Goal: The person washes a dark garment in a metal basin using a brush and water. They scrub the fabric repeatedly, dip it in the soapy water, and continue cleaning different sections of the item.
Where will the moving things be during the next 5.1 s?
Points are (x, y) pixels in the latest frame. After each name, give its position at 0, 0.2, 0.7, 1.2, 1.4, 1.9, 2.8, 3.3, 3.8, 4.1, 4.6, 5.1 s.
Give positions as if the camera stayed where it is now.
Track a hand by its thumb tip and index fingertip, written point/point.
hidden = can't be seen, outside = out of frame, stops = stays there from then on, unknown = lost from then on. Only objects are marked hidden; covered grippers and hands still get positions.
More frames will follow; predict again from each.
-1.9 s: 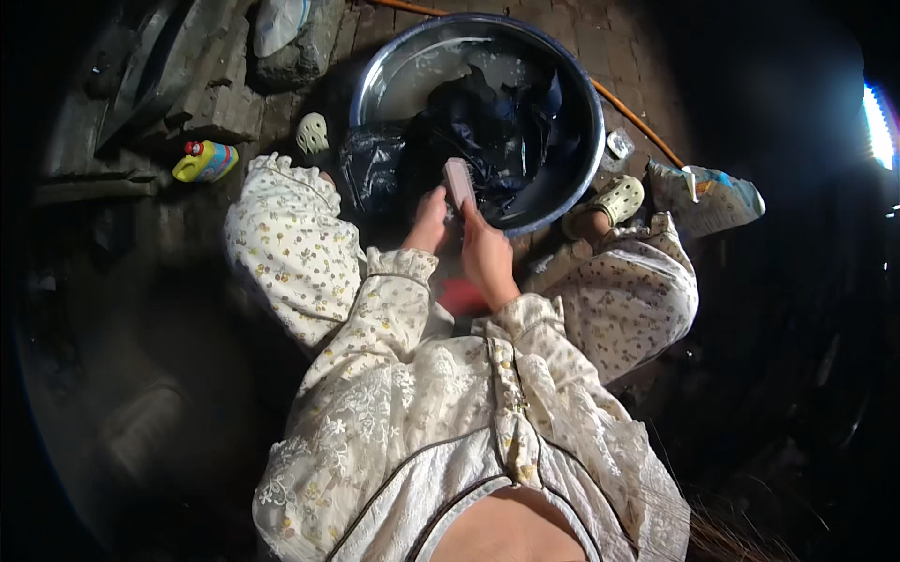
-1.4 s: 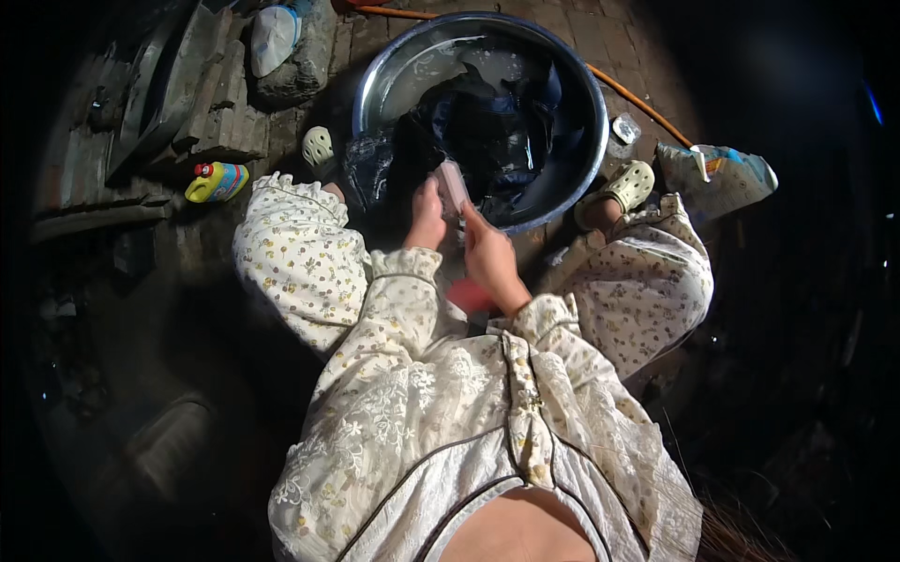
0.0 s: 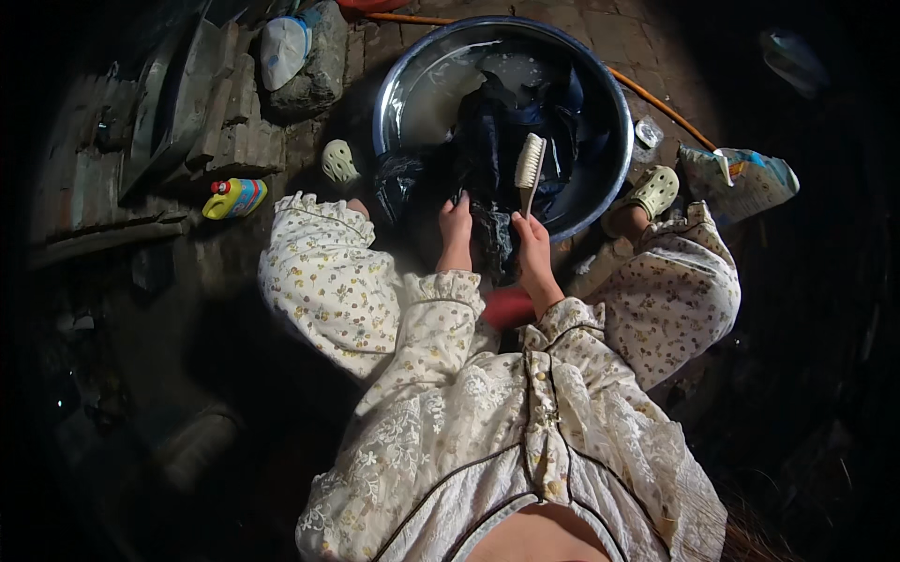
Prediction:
pink scrub brush: (530, 169) (522, 167) (472, 197) (482, 195) (474, 178) (510, 157) (523, 154) (483, 141) (484, 128) (549, 147) (511, 217) (499, 213)
dark wet garment: (492, 157) (492, 156) (492, 155) (501, 148) (502, 154) (492, 158) (507, 158) (503, 160) (504, 149) (503, 162) (510, 156) (518, 162)
left hand: (467, 190)/(471, 195) (451, 193)/(458, 191) (459, 183)/(478, 189) (458, 187)/(470, 183) (474, 199)/(487, 194) (500, 212)/(509, 207) (465, 174)/(478, 174) (486, 184)/(490, 185) (470, 175)/(488, 174) (477, 172)/(496, 184) (463, 177)/(474, 187) (469, 204)/(485, 208)
right hand: (514, 215)/(507, 219) (508, 215)/(506, 223) (501, 232)/(497, 210) (501, 239)/(494, 216) (494, 215)/(487, 196) (502, 197)/(522, 191) (514, 176)/(522, 197) (490, 191)/(503, 186) (497, 181)/(504, 177) (538, 178)/(544, 178) (527, 249)/(524, 227) (508, 251)/(506, 230)

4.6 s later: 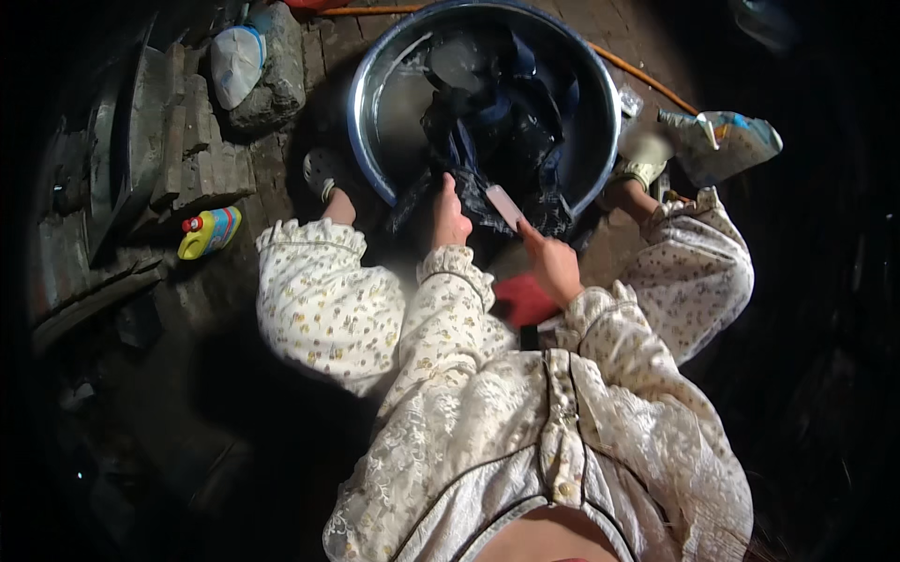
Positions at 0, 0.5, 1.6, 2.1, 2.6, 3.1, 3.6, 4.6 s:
pink scrub brush: (506, 208) (492, 206) (492, 221) (450, 206) (467, 221) (498, 230) (518, 240) (448, 218)
dark wet garment: (492, 143) (499, 148) (502, 161) (502, 155) (499, 164) (498, 166) (496, 162) (489, 159)
left hand: (447, 172)/(457, 180) (455, 198)/(471, 200) (454, 207)/(467, 207) (456, 204)/(469, 207) (446, 213)/(462, 211) (449, 207)/(460, 212) (450, 205)/(457, 213) (439, 211)/(450, 208)
right hand: (527, 239)/(521, 217) (507, 244)/(502, 223) (515, 252)/(508, 232) (485, 242)/(475, 220) (501, 253)/(490, 229) (520, 256)/(511, 232) (547, 267)/(542, 246) (488, 255)/(480, 232)

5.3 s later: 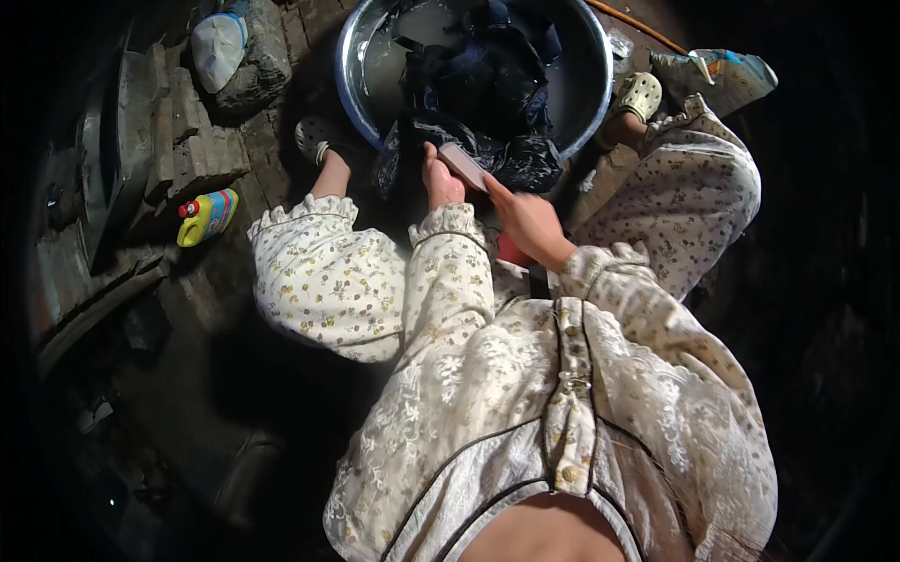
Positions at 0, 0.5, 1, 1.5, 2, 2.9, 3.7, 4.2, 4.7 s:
pink scrub brush: (464, 166) (451, 132) (471, 180) (465, 127) (436, 60) (490, 22) (472, 171) (485, 154) (477, 164)
dark wet garment: (478, 105) (482, 102) (476, 99) (473, 95) (473, 77) (462, 107) (465, 111) (474, 104) (472, 101)
left hand: (425, 148)/(439, 141) (430, 149)/(440, 138) (432, 145)/(442, 140) (425, 150)/(439, 141) (452, 126)/(467, 112) (447, 128)/(459, 123) (431, 146)/(448, 147) (441, 150)/(458, 154) (445, 161)/(459, 166)
right hand: (494, 201)/(486, 175) (482, 176)/(475, 151) (498, 210)/(489, 182) (484, 155)/(488, 147) (474, 96)/(484, 96) (510, 54)/(512, 51) (500, 196)/(494, 179) (503, 175)/(499, 163) (496, 196)/(489, 183)

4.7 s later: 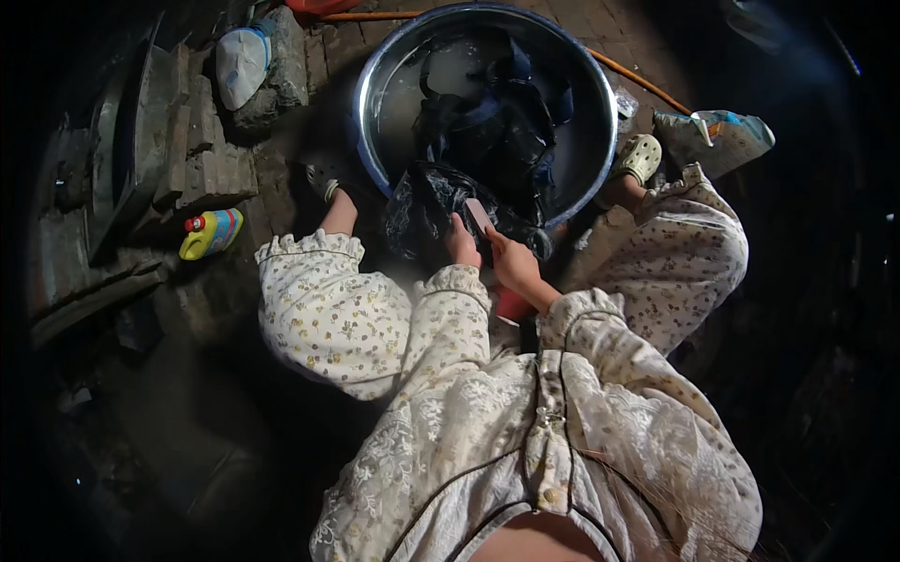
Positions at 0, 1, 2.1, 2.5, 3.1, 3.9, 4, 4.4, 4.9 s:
pink scrub brush: (480, 218) (478, 236) (477, 214) (481, 212) (209, 318) (239, 316) (284, 319) (482, 213) (489, 222)
dark wet garment: (478, 155) (476, 170) (479, 166) (484, 160) (476, 191) (471, 183) (468, 184) (468, 171) (472, 172)
left hand: (448, 211)/(460, 217) (446, 210)/(465, 216) (438, 208)/(456, 214) (442, 207)/(463, 208) (314, 216)/(335, 202) (453, 225)/(462, 223) (460, 229)/(468, 227) (461, 218)/(484, 219) (457, 217)/(472, 223)
right hand: (496, 250)/(490, 236) (500, 257)/(494, 243) (493, 251)/(485, 234) (491, 234)/(486, 223) (444, 294)/(423, 273) (456, 268)/(454, 246) (458, 304)/(429, 276) (504, 239)/(498, 227) (507, 256)/(501, 240)

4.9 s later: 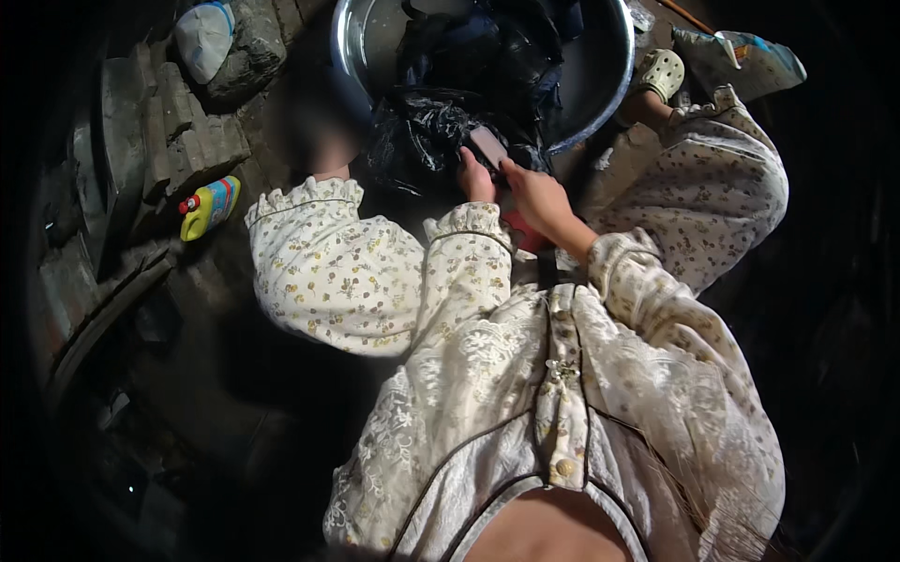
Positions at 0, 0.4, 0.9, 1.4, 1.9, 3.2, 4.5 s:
pink scrub brush: (489, 149) (484, 164) (500, 168) (541, 104) outside (552, 40) (517, 67)
dark wet garment: (467, 96) (459, 100) (461, 96) (458, 95) (445, 53) (474, 58) (448, 78)
left hand: (457, 146)/(475, 150) (453, 147)/(469, 154) (450, 152)/(468, 159) (442, 126)/(456, 121) (486, 84)/(478, 73) (471, 65)/(467, 71) (457, 111)/(453, 112)
right hand: (514, 184)/(505, 167) (513, 196)/(508, 179) (524, 196)/(512, 172) (523, 139)/(534, 124) (483, 28)/(474, 21) (544, 59)/(549, 57) (508, 105)/(527, 84)

